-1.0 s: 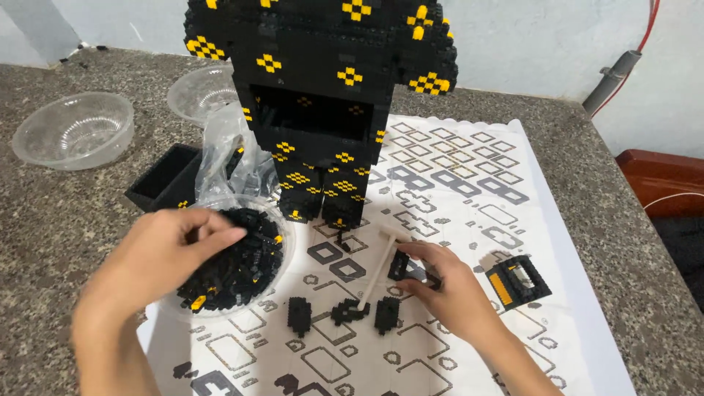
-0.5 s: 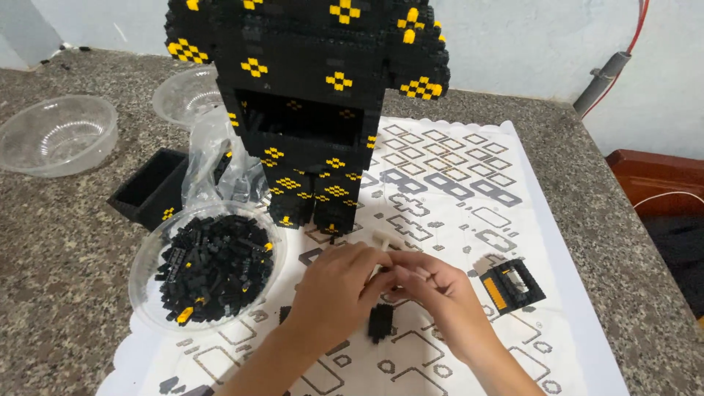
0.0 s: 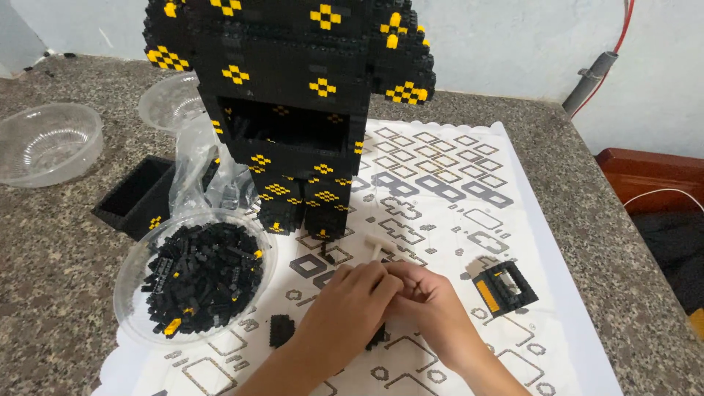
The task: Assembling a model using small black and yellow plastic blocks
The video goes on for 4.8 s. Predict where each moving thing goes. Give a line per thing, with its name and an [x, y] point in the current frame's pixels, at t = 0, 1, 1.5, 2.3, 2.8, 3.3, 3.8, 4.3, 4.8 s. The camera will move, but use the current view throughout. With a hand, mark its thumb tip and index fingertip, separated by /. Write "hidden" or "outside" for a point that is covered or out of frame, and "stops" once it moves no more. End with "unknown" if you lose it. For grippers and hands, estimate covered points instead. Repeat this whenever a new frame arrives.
left hand: [381, 297]/[388, 294] [382, 302]/[391, 291] [376, 273]/[382, 268] [369, 262]/[380, 249] [367, 264]/[380, 256] [372, 269]/[377, 267] [375, 274]/[377, 270] [376, 290]/[375, 289] [375, 272]/[380, 267]
right hand: [377, 299]/[368, 271] [384, 291]/[377, 255] [378, 304]/[372, 269] [396, 271]/[380, 260] [406, 263]/[382, 256] [395, 276]/[383, 265] [393, 273]/[384, 266] [395, 272]/[389, 269] [388, 276]/[377, 273]

